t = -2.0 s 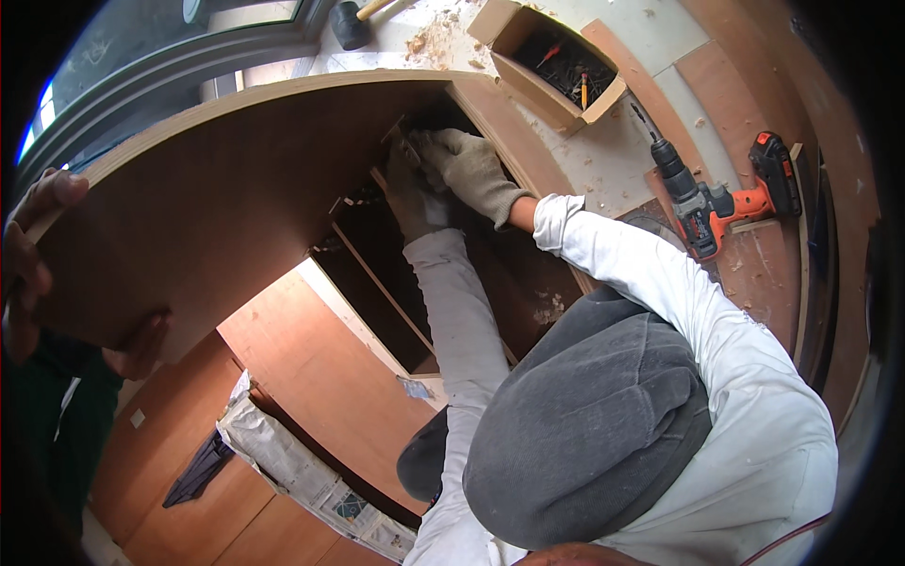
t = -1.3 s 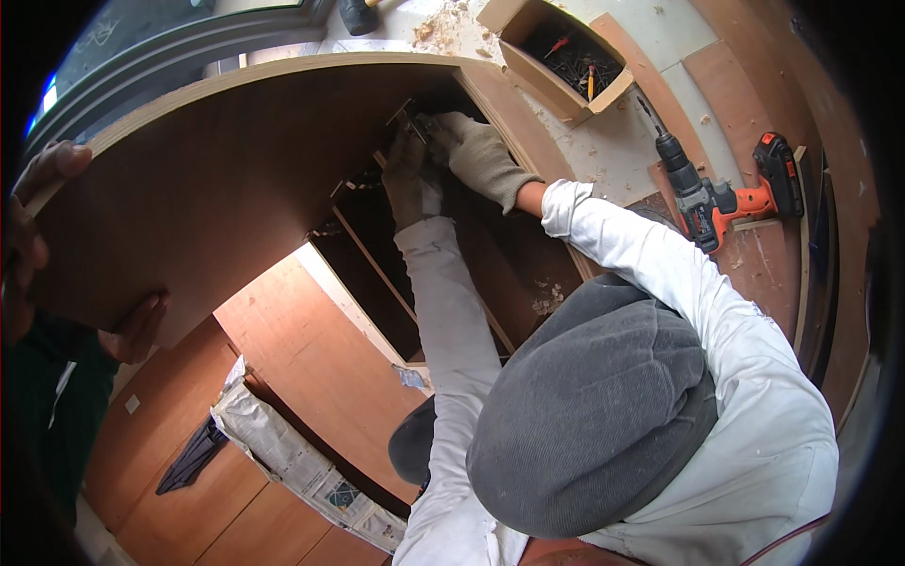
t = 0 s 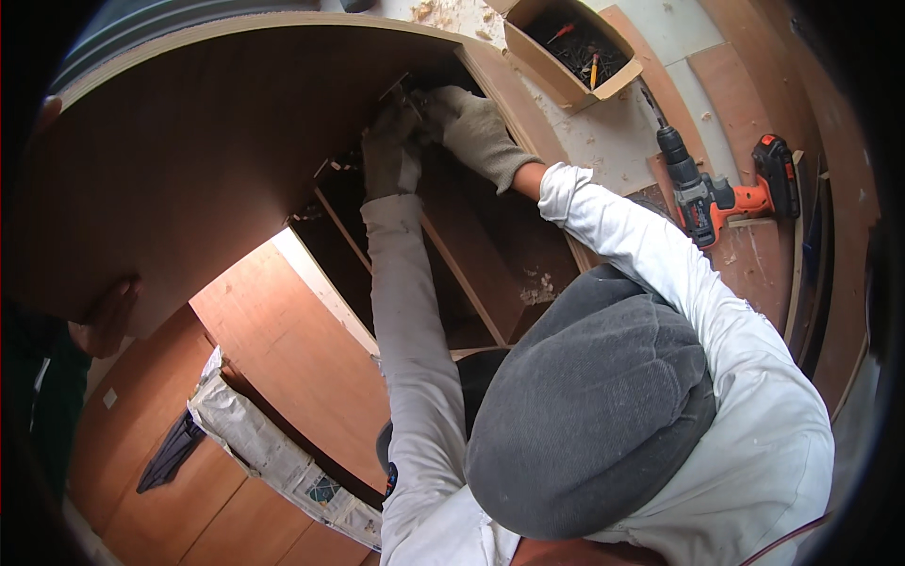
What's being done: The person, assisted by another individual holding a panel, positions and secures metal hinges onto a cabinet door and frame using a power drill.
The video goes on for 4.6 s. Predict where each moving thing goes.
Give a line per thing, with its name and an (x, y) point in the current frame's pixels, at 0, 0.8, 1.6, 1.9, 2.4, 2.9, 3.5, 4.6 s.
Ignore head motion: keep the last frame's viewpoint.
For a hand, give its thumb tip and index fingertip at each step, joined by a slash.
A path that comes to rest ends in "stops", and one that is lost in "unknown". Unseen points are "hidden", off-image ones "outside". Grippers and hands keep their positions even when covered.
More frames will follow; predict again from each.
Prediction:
metal hinge mounting plate: (416, 108) (417, 109) (440, 97) (455, 91) (437, 80) (443, 79) (450, 78) (453, 133)
left hand: (409, 112)/(409, 94) (411, 98)/(417, 95) (419, 107)/(410, 92) (423, 89)/(421, 74) (408, 84)/(406, 76) (413, 81)/(402, 82) (440, 89)/(423, 72) (441, 142)/(437, 117)
right hand: (428, 107)/(429, 99) (427, 111)/(426, 103) (436, 87)/(436, 86) (471, 40)/(472, 18) (516, 69)/(514, 20) (509, 71)/(507, 18) (504, 78)/(504, 24) (479, 137)/(454, 99)

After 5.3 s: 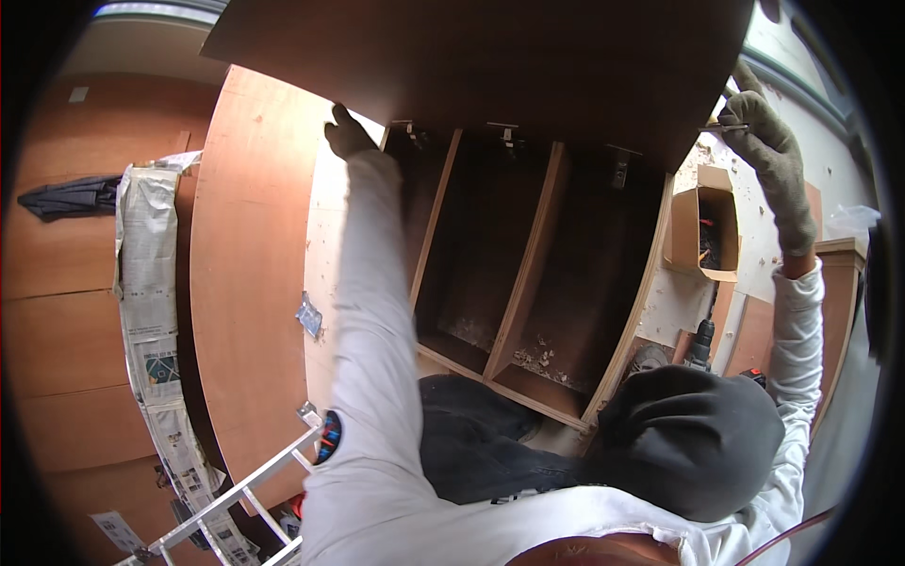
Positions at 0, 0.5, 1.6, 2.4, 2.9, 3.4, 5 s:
brown wooden cabinet door with hinges: (509, 59) (505, 68) (530, 186) (531, 176) (542, 218) (555, 264) (555, 264)
metal hinge mounting plate: (724, 129) (725, 113) hidden (685, 219) (675, 216) (669, 231) (617, 379)
left hand: (336, 102)/(341, 113) (314, 77)/(337, 68) (282, 96)/(291, 86) (361, 139)/(363, 164) (385, 152)/(384, 160) (510, 248)/(509, 222) (606, 383)/(613, 375)
right hand: (733, 129)/(726, 118) (726, 121)/(723, 98) (748, 111)/(736, 87) (693, 222)/(689, 215) (689, 225)/(678, 219) (686, 238)/(679, 214) (637, 377)/(625, 377)

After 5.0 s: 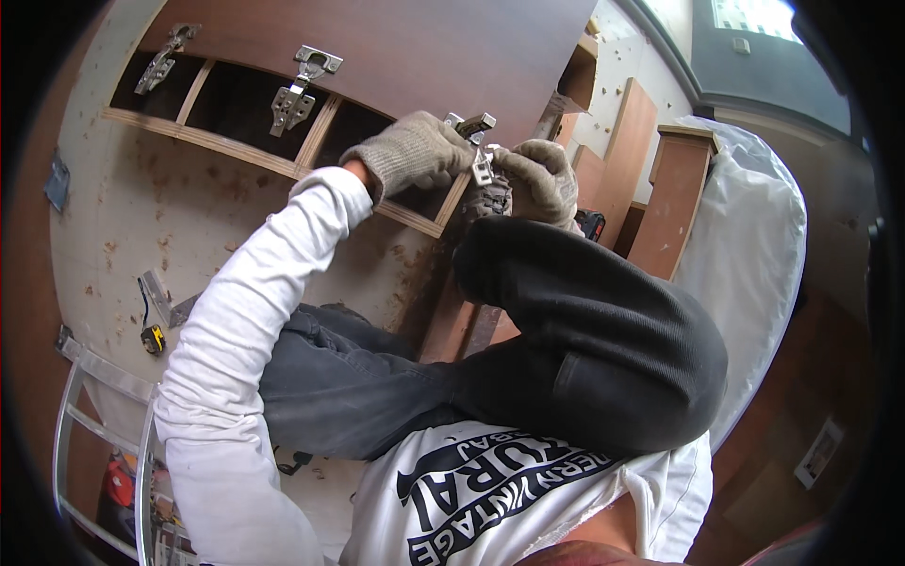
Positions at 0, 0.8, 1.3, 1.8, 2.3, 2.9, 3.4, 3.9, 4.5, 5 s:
metal hinge mounting plate: (484, 167) (459, 163) (461, 157) (467, 155) (470, 152) (465, 151) (461, 154) (461, 154) (465, 151) (467, 144)
left hand: (471, 170)/(471, 167) (455, 168)/(454, 159) (458, 160)/(457, 154) (476, 156)/(475, 155) (485, 157)/(479, 153) (471, 152)/(467, 146) (450, 143)/(463, 145) (448, 142)/(466, 158) (447, 131)/(470, 158) (443, 118)/(469, 145)
right hand: (505, 168)/(506, 156) (477, 192)/(481, 162) (476, 195)/(476, 168) (484, 190)/(483, 162) (492, 177)/(491, 150) (486, 188)/(482, 158) (476, 180)/(482, 153) (472, 191)/(475, 163) (482, 182)/(483, 155) (483, 172)/(485, 150)

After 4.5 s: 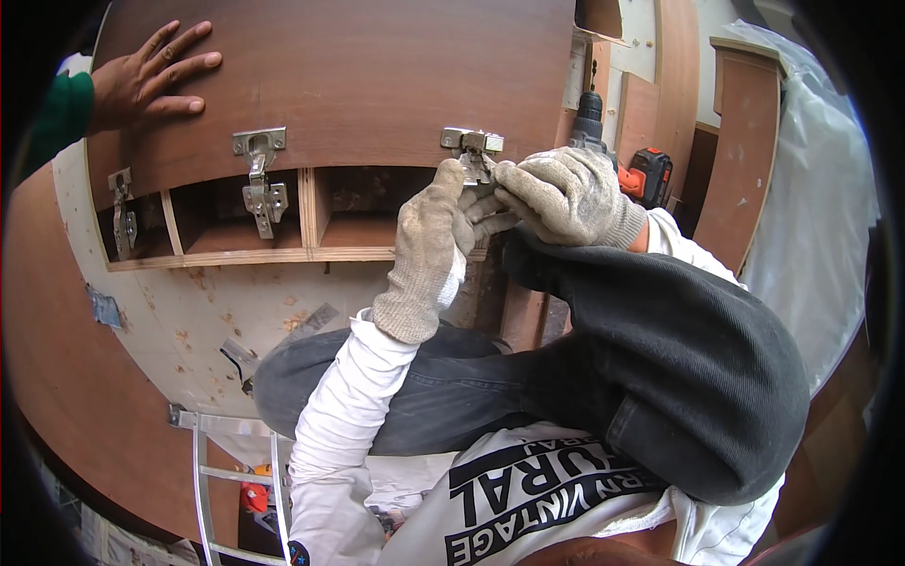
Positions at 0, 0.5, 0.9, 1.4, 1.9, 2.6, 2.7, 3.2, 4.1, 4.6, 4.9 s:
metal hinge mounting plate: (475, 168) (475, 159) (477, 156) (471, 153) (473, 158) (466, 156) (462, 155) (467, 161) (487, 196) (519, 192) (504, 178)
left hand: (442, 161)/(487, 165) (431, 143)/(480, 151) (429, 141)/(475, 146) (422, 141)/(466, 140) (427, 144)/(477, 149) (443, 164)/(432, 132) (443, 170)/(455, 112) (434, 169)/(455, 127) (461, 189)/(479, 155) (498, 193)/(475, 134) (489, 210)/(473, 188)
right hand: (509, 199)/(499, 168) (507, 184)/(500, 160) (501, 170)/(510, 128) (491, 170)/(476, 113) (502, 181)/(487, 125) (482, 168)/(479, 124) (484, 168)/(484, 124) (490, 181)/(499, 156) (521, 206)/(518, 177) (509, 214)/(498, 177) (520, 191)/(512, 188)

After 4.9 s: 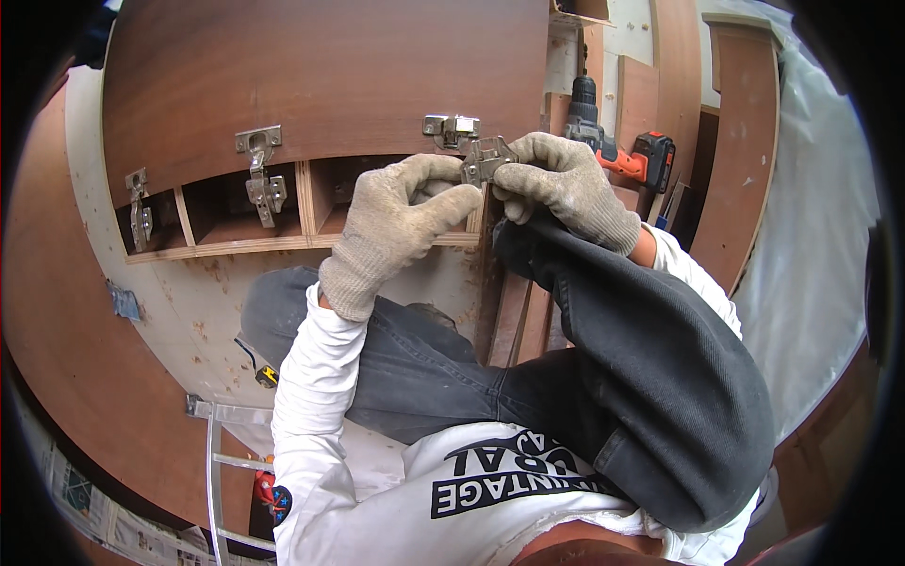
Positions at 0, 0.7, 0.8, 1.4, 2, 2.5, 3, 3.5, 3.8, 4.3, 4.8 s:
metal hinge mounting plate: (486, 160) (471, 165) (464, 161) (458, 155) (456, 148) (456, 147) (455, 150) (463, 146) (463, 155) (481, 149) (465, 161)
left hand: (470, 189)/(458, 171) (434, 182)/(450, 149) (429, 176)/(444, 143) (423, 164)/(434, 136) (423, 153)/(434, 131) (423, 156)/(433, 129) (426, 157)/(434, 129) (441, 165)/(436, 152) (444, 181)/(437, 177) (455, 179)/(443, 150) (438, 166)/(439, 143)
right hand: (502, 171)/(498, 170) (501, 174)/(486, 144) (495, 176)/(482, 148) (485, 171)/(480, 147) (484, 162)/(478, 139) (483, 161)/(479, 142) (484, 164)/(481, 144) (487, 154)/(486, 139) (488, 167)/(487, 162) (502, 169)/(506, 159) (512, 176)/(483, 152)

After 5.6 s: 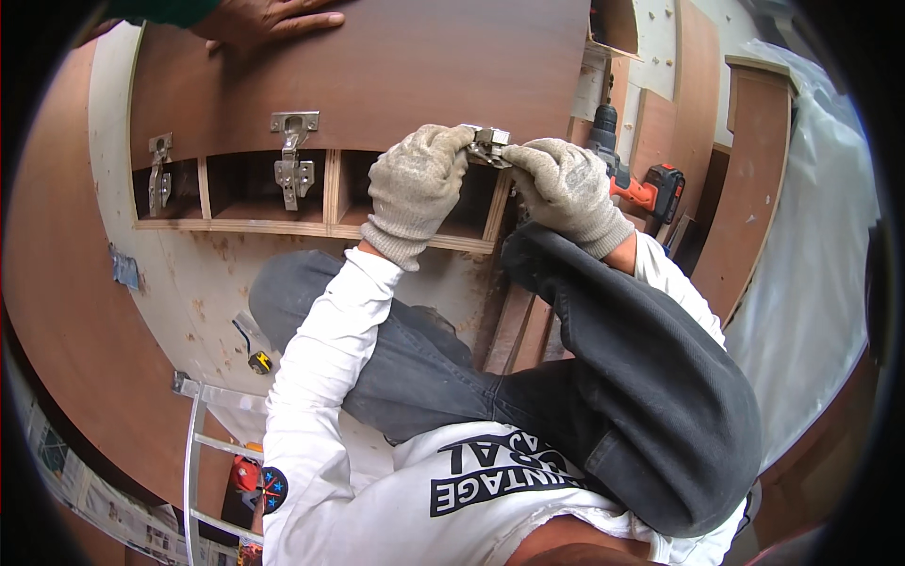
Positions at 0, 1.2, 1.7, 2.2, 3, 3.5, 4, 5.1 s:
metal hinge mounting plate: (488, 154) (489, 149) (490, 144) (497, 157) (508, 185) (472, 184) (501, 188) (504, 216)
left hand: (455, 154)/(465, 134) (454, 148)/(475, 129) (465, 144)/(472, 132) (474, 157)/(473, 174) (470, 180)/(489, 184) (440, 202)/(452, 169) (465, 198)/(478, 178) (471, 215)/(486, 232)
right hand: (515, 170)/(510, 152) (510, 157)/(513, 145) (513, 152)/(518, 140) (520, 157)/(518, 164) (532, 188)/(518, 147) (513, 193)/(484, 146) (538, 195)/(520, 158) (535, 214)/(512, 176)

